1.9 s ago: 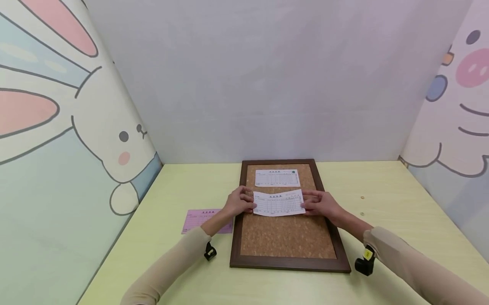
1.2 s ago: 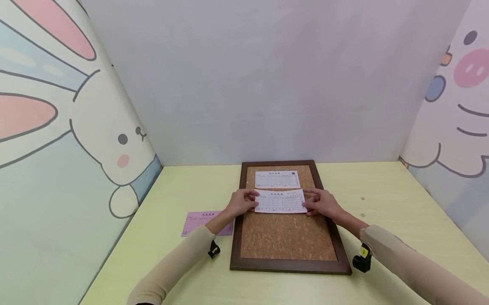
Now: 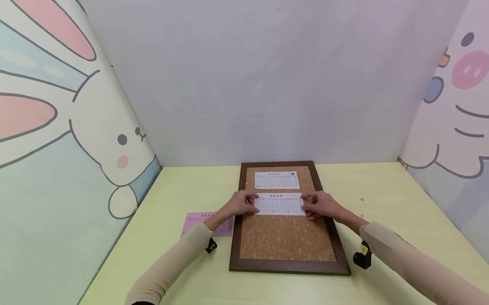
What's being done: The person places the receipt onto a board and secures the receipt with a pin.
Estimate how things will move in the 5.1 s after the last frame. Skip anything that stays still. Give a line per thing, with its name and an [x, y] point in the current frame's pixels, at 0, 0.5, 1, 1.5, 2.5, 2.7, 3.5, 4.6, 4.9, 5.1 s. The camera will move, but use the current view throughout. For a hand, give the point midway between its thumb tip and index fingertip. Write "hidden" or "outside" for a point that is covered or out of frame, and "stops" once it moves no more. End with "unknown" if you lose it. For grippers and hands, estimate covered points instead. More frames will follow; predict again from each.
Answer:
pale thumbtack: [362, 215] [362, 215] [362, 215] [363, 216] [337, 205] [314, 203] [301, 209] [297, 195] stops
right hand: [303, 205] [330, 194] [360, 216] [370, 221] [341, 208] [319, 205] [305, 213] [301, 196] stops

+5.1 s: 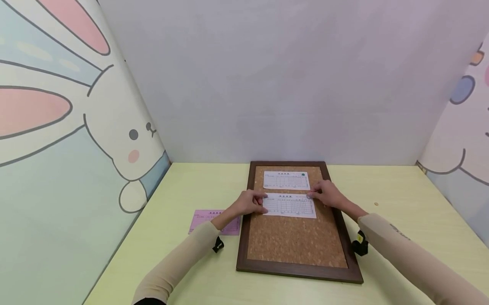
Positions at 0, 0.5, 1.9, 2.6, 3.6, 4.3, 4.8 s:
left hand: [268, 206] [268, 206] [268, 206] [268, 206] [237, 198] [193, 221] [195, 221]
right hand: [312, 198] [311, 197] [311, 197] [311, 198] [331, 195] [341, 204] [344, 213]

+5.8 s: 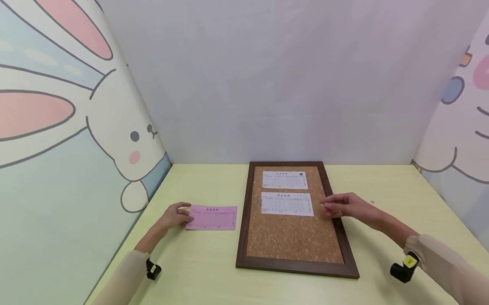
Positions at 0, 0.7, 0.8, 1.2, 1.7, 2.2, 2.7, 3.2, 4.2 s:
pink paper receipt: [212, 218] [217, 205] [220, 205] [234, 207] [256, 211] [276, 223] [286, 232] stops
left hand: [189, 216] [192, 208] [194, 208] [209, 206] [231, 209] [250, 218] [262, 228] [259, 227] [261, 237]
right hand: [327, 207] [267, 202] [262, 203] [264, 207] [284, 212] [304, 221] [311, 228] [314, 232] [312, 238]

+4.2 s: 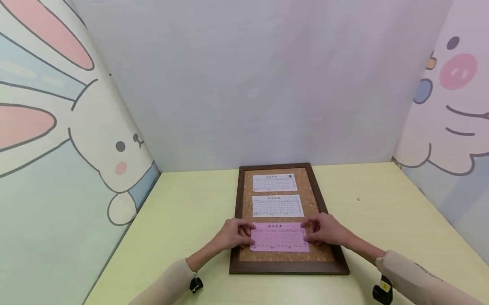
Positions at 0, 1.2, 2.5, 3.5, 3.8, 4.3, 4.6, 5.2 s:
orange thumbtack: [358, 199] hidden [353, 200] [346, 204] [345, 208] [345, 206] [341, 206] [310, 211]
right hand: [304, 238] [340, 202] [359, 202] [353, 203] [349, 209] [349, 210] [345, 209] [313, 216]

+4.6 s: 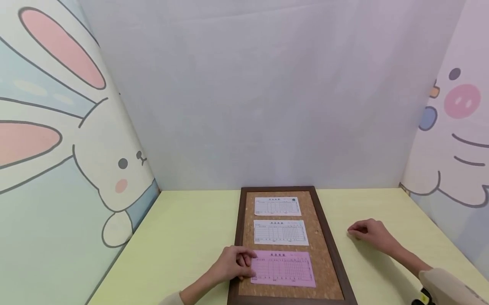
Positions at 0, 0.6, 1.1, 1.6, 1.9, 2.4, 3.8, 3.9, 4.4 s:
orange thumbtack: [348, 232] [316, 237] [301, 247] [303, 247] stops
right hand: [352, 236] [318, 242] [304, 250] [306, 251] stops

